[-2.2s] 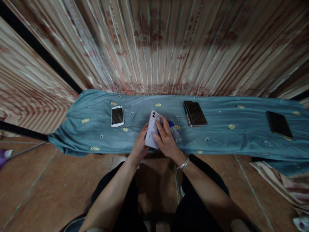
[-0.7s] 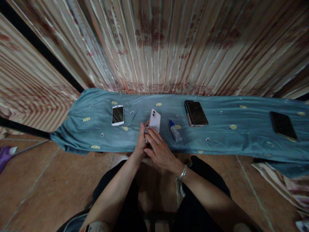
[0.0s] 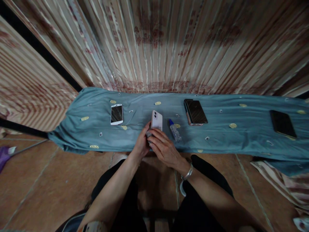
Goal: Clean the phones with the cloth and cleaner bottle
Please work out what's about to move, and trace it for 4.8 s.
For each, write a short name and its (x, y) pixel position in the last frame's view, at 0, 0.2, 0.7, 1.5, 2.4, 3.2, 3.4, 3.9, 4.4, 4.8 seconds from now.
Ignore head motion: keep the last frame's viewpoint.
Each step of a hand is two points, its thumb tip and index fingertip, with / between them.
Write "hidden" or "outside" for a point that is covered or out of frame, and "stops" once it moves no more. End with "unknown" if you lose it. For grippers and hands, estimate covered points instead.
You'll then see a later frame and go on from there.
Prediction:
lavender smartphone: (156, 127) (156, 128) (154, 125) (151, 126) (151, 127) (161, 135) (161, 137) (156, 134) (158, 133) (155, 131)
small gray cleaning cloth: (149, 136) (151, 135) (152, 134) (151, 139) (159, 133) (166, 122) (165, 122) (158, 129) (152, 132) (148, 134)
left hand: (148, 126)/(153, 123) (151, 127)/(153, 124) (153, 125)/(151, 122) (145, 123)/(151, 123) (144, 125)/(152, 123) (157, 131)/(160, 130) (157, 131)/(161, 132) (150, 130)/(159, 130) (148, 128)/(158, 126) (143, 128)/(156, 124)
right hand: (151, 145)/(145, 140) (150, 146)/(145, 143) (153, 141)/(152, 128) (152, 144)/(150, 135) (160, 136)/(158, 129) (169, 126)/(166, 118) (170, 128)/(164, 119) (163, 137)/(155, 129) (153, 140)/(149, 127) (150, 143)/(145, 128)

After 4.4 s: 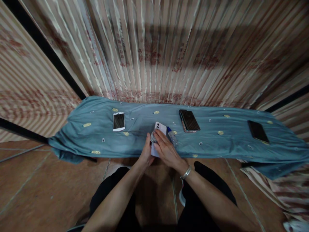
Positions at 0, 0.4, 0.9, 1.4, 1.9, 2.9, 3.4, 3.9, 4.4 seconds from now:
lavender smartphone: (158, 139) (156, 136) (149, 133) (155, 136) (155, 138) (157, 137) (157, 135) (155, 134) (148, 130)
small gray cleaning cloth: (154, 137) (150, 138) (145, 145) (157, 128) (156, 124) (163, 123) (163, 124) (162, 127) (156, 140)
left hand: (149, 134)/(159, 132) (146, 133)/(157, 130) (140, 128)/(153, 128) (150, 133)/(157, 131) (152, 133)/(156, 131) (154, 132)/(157, 132) (153, 131)/(157, 130) (152, 129)/(154, 131) (141, 127)/(147, 127)
right hand: (154, 144)/(151, 132) (152, 147)/(148, 133) (150, 153)/(142, 142) (161, 133)/(156, 125) (158, 125)/(154, 118) (162, 121)/(160, 122) (164, 121)/(159, 125) (162, 124)/(157, 128) (154, 136)/(152, 143)

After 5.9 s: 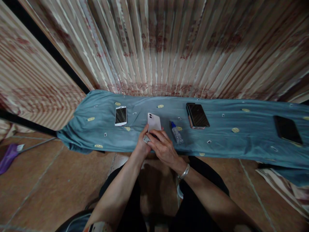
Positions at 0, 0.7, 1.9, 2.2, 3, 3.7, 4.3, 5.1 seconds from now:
lavender smartphone: (154, 127) (159, 131) (164, 136) (163, 135) (162, 134) (163, 137) (162, 135) (162, 138)
small gray cleaning cloth: (146, 139) (158, 128) (167, 121) (168, 122) (160, 126) (165, 121) (167, 126) (165, 120)
left hand: (148, 127)/(156, 125) (154, 127)/(157, 124) (162, 130)/(164, 129) (160, 129)/(162, 127) (159, 128)/(161, 126) (162, 131)/(164, 129) (159, 129)/(161, 126) (157, 127)/(166, 127)
right hand: (149, 142)/(144, 134) (162, 132)/(158, 123) (171, 125)/(166, 117) (171, 127)/(166, 118) (162, 134)/(155, 124) (167, 130)/(161, 121) (170, 130)/(164, 122) (167, 129)/(162, 120)

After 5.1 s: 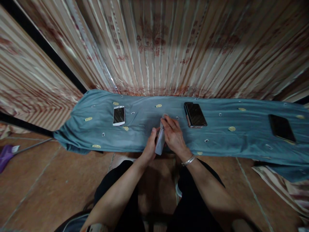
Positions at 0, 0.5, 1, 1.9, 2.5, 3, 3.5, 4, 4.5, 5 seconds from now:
lavender smartphone: (160, 137) (157, 130) (157, 131) (159, 134) (154, 128) (147, 124) (148, 124) (153, 124) (155, 127) (151, 123)
small gray cleaning cloth: (163, 119) (152, 131) (160, 121) (165, 121) (161, 129) (152, 145) (151, 140) (152, 133) (155, 135) (154, 137)
left hand: (155, 127)/(164, 126) (148, 124)/(158, 127) unknown
right hand: (165, 128)/(160, 120) (155, 142)/(147, 133) (162, 129)/(157, 120) (167, 123)/(163, 116) (160, 130)/(155, 126) (153, 140)/(148, 136) (152, 141)/(151, 129) (153, 132)/(157, 121) (155, 131)/(153, 129) (153, 139)/(151, 133)

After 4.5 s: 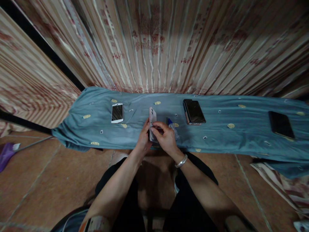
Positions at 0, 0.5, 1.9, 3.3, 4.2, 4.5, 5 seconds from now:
lavender smartphone: (153, 124) (149, 120) (143, 120) (160, 135) (161, 133) (161, 139) (159, 138)
small gray cleaning cloth: (153, 132) (152, 134) (152, 142) (159, 120) (158, 130) (160, 123) (161, 122)
left hand: (151, 122)/(152, 117) (150, 120)/(146, 116) (135, 115)/(149, 115) (154, 125)/(162, 121) (153, 126)/(162, 125) (157, 129)/(163, 126) (154, 129)/(162, 128)
right hand: (152, 128)/(151, 126) (151, 136)/(148, 130) (154, 133)/(153, 137) (159, 130)/(158, 115) (159, 137)/(151, 129) (162, 127)/(156, 120) (165, 123)/(160, 115)

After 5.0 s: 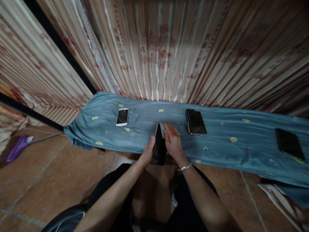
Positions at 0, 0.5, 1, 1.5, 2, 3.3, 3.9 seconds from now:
lavender smartphone: (159, 144) (160, 142) (155, 136) (151, 134) (148, 133) (155, 137) (158, 141)
small gray cleaning cloth: (163, 129) (164, 129) (159, 134) (156, 138) (146, 147) (161, 138) (161, 132)
left hand: (155, 135)/(163, 135) (154, 132)/(162, 131) (148, 128)/(160, 127) (143, 127)/(157, 125) (139, 127)/(152, 130) (148, 130)/(160, 130) (149, 132)/(162, 129)
right hand: (166, 131)/(162, 123) (167, 132)/(165, 122) (162, 139)/(160, 128) (160, 143)/(156, 132) (149, 151)/(143, 143) (162, 138)/(159, 132) (162, 137)/(160, 126)

